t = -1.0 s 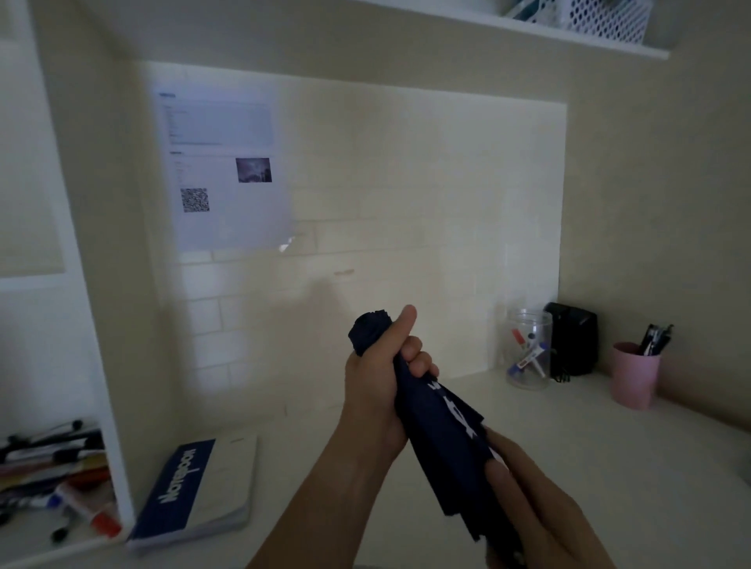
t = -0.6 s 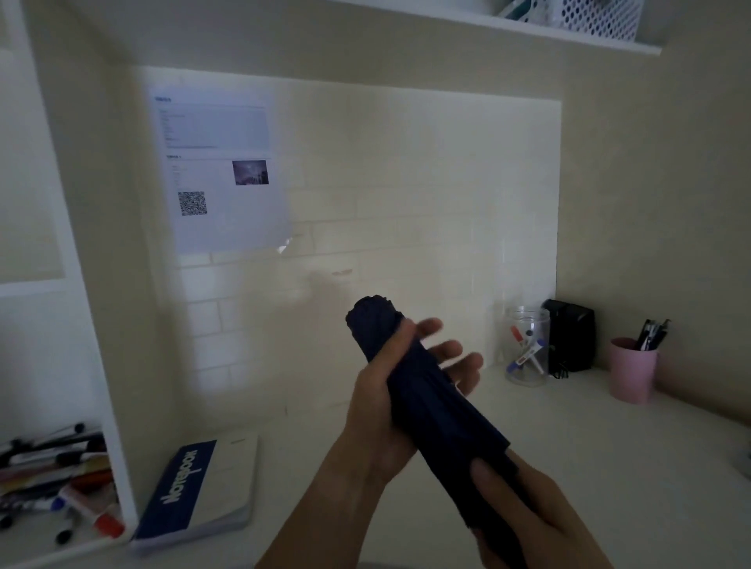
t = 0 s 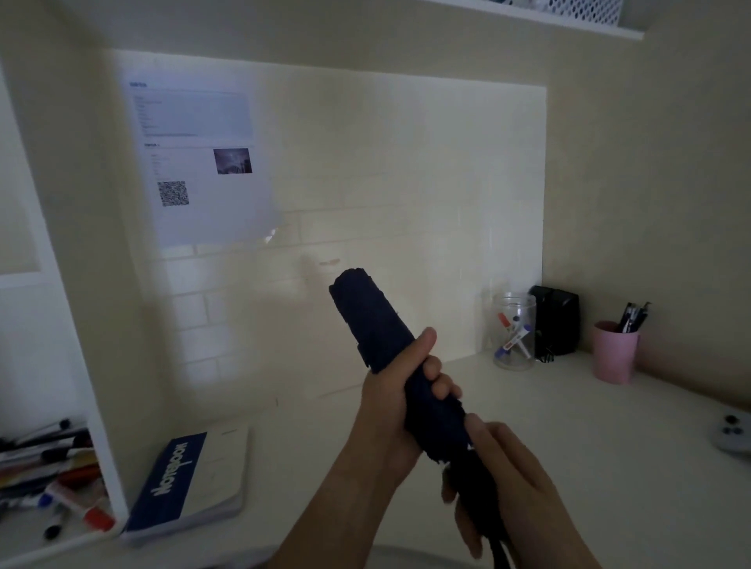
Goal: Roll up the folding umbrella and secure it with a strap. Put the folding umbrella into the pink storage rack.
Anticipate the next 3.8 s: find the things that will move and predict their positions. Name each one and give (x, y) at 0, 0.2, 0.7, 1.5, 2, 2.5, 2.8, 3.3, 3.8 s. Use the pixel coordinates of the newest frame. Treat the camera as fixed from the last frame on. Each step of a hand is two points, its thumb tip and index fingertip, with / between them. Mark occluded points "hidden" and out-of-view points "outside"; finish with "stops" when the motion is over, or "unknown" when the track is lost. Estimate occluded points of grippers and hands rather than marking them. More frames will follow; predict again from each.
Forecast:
navy folding umbrella: (420, 393) (428, 384) (433, 381) outside outside outside outside outside outside
left hand: (448, 337)/(434, 357) (456, 345)/(453, 358) (481, 355)/(469, 374) outside outside outside outside outside outside
right hand: (461, 421)/(439, 454) (468, 427)/(458, 464) (488, 437)/(481, 464) outside unknown

